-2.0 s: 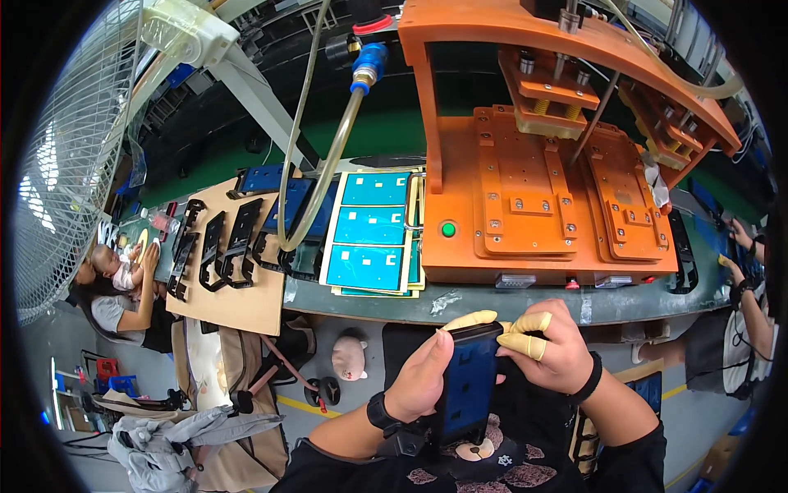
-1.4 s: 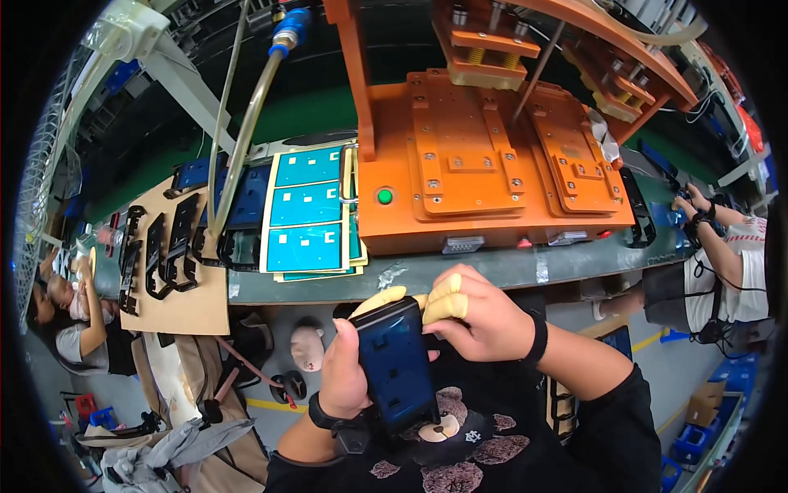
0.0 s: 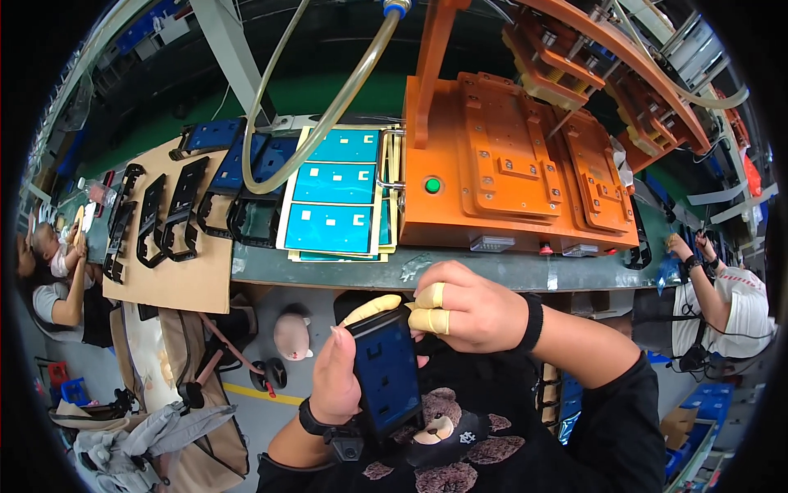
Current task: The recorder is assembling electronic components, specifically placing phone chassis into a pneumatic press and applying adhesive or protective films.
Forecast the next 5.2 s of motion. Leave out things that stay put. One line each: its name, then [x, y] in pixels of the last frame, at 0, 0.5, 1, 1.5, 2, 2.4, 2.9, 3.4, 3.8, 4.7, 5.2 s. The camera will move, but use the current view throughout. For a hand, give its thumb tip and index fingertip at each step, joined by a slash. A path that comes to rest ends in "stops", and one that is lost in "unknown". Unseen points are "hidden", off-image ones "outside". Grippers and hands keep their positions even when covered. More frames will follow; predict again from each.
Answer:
black phone chassis with blue film: [388, 376] [383, 371] [405, 357] [415, 357] [418, 356] [422, 356] [417, 354] [425, 341] [412, 340] [413, 340] [391, 343]
left hand: [326, 325]/[393, 301] [304, 336]/[385, 298] [369, 397]/[394, 304] [396, 408]/[403, 305] [409, 410]/[408, 308] [419, 420]/[410, 306] [411, 418]/[408, 306] [437, 389]/[422, 302] [365, 355]/[389, 281] [347, 353]/[386, 279] [284, 296]/[371, 257]
right hand: [426, 331]/[417, 322] [425, 323]/[417, 298] [413, 324]/[400, 299] [420, 332]/[408, 305] [421, 330]/[412, 301] [425, 330]/[417, 301] [426, 332]/[416, 296] [434, 328]/[428, 292] [440, 321]/[450, 294] [434, 328]/[442, 316] [446, 355]/[458, 343]

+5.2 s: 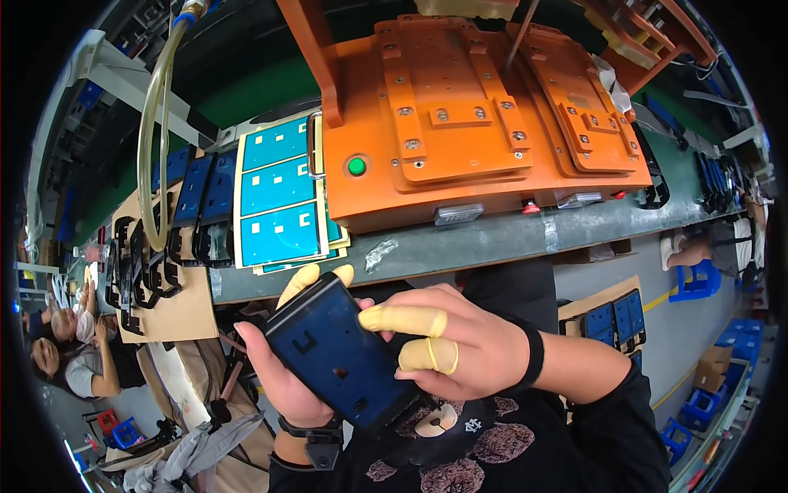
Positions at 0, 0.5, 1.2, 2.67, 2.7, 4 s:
black phone chassis with blue film: [342, 357] [311, 343] [279, 338] [429, 338] [427, 340] [431, 355]
thin peeled film strip: hidden [381, 340] [439, 358] hidden hidden hidden
left hand: [225, 330]/[305, 267] [203, 304]/[264, 245] [168, 326]/[213, 259] [312, 265]/[411, 219] [311, 266]/[414, 222] [338, 381]/[421, 273]
right hand: [402, 366]/[405, 358] [436, 361]/[441, 354] [560, 366]/[571, 355] [558, 368]/[560, 365] [559, 365]/[561, 364] [428, 365]/[453, 247]

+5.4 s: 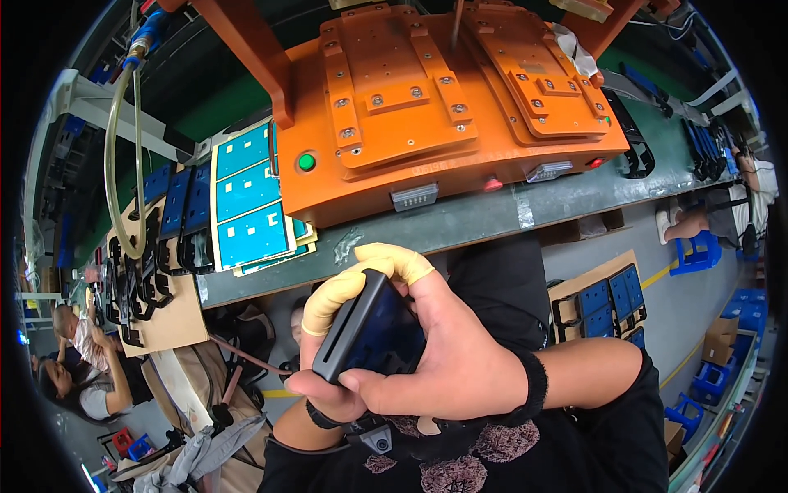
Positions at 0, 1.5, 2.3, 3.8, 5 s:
black phone chassis with blue film: [376, 333] [345, 341] [357, 336] [340, 343] [353, 363]
left hand: [284, 397]/[355, 270] [279, 368]/[375, 277] [234, 343]/[353, 264] [232, 289]/[297, 244] [305, 360]/[332, 259]
right hand: [355, 395]/[351, 254] [364, 371]/[358, 362] [385, 399]/[379, 388] [498, 467]/[504, 461] [476, 337]/[454, 319]

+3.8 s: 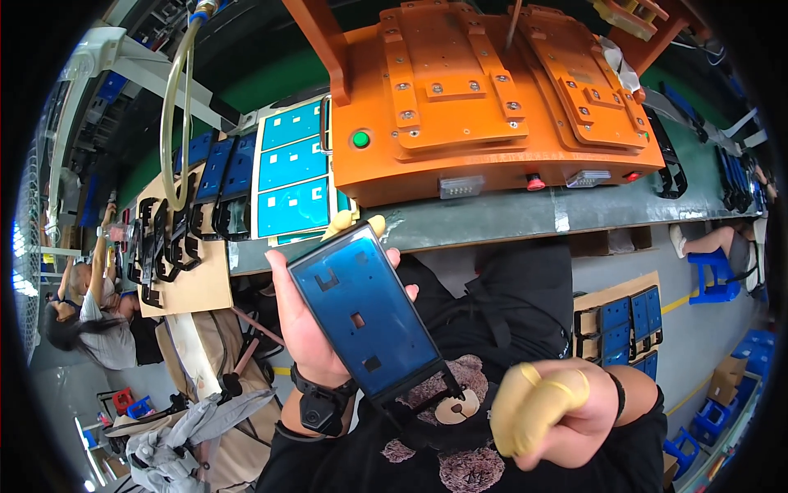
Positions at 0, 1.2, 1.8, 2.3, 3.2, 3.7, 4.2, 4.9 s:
black phone chassis with blue film: [372, 320] [387, 338] [388, 342] [391, 333] [401, 339] [408, 348] [407, 343] [421, 337]
left hand: [269, 256]/[342, 218] [341, 328]/[376, 235] [278, 276]/[373, 232] [301, 251]/[389, 224] [326, 264]/[407, 251] [337, 261]/[415, 255] [344, 258]/[421, 259] [364, 259]/[431, 258]
right hand: [515, 455]/[522, 450] [505, 327]/[487, 307] [482, 351]/[476, 331] [440, 427]/[411, 414] [422, 427]/[405, 413] [444, 418]/[421, 404] [424, 424]/[404, 413] [434, 417]/[413, 399]

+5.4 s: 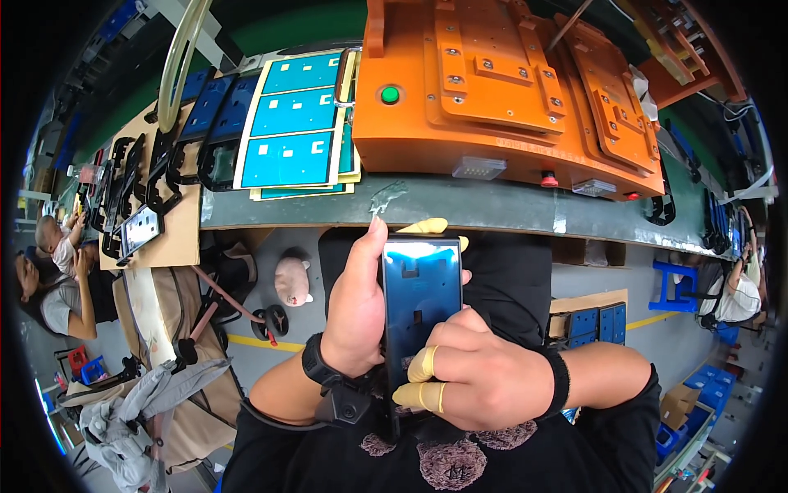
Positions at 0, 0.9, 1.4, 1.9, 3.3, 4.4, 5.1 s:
black phone chassis with blue film: [422, 318] [430, 319] [429, 316] [415, 325] [298, 231] hidden hidden
left hand: [371, 218]/[441, 231] [387, 226]/[451, 241] [392, 218]/[457, 235] [359, 210]/[437, 224] [218, 153]/[290, 131] [276, 22]/[282, 29] [280, 33]/[285, 25]
right hand: [433, 407]/[408, 395] [435, 403]/[416, 387] [434, 405]/[417, 392] [457, 395]/[446, 380] [520, 377]/[522, 380] [513, 314]/[516, 315] [497, 360]/[497, 362]

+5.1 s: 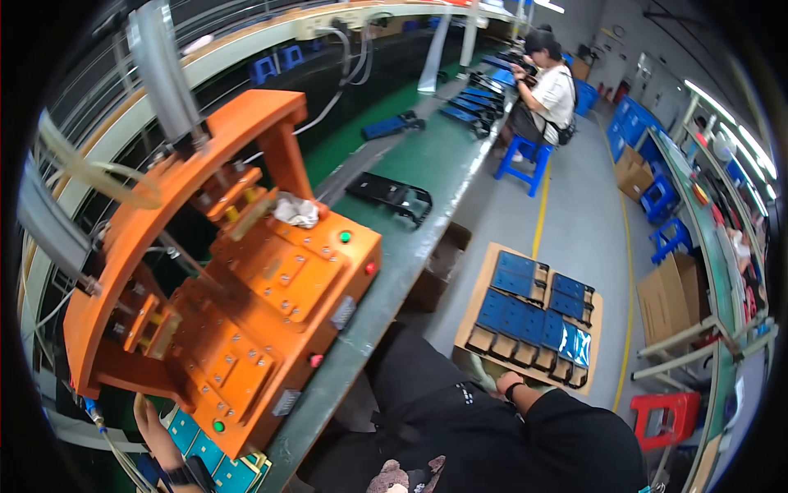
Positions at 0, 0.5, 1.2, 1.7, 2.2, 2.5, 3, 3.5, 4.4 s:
green plastic bin bag: [480, 372] [494, 381] [498, 383] [517, 380] [522, 384] [530, 380] [527, 376] [498, 385] [495, 386]
left hand: [147, 405]/[141, 394] [282, 469]/[275, 452] [392, 420]/[397, 405] [502, 381]/[499, 365] [509, 371]/[503, 370] [510, 374]/[504, 372] [511, 376]/[503, 370] [424, 373]/[424, 357] [383, 403]/[381, 387]
right hand: [498, 383]/[501, 383] [494, 381]/[503, 378] [505, 382]/[504, 379] [528, 376]/[517, 376] [538, 379]/[530, 382] [517, 385]/[525, 370] [515, 378]/[516, 375] [503, 388]/[507, 388] [531, 397]/[536, 394]

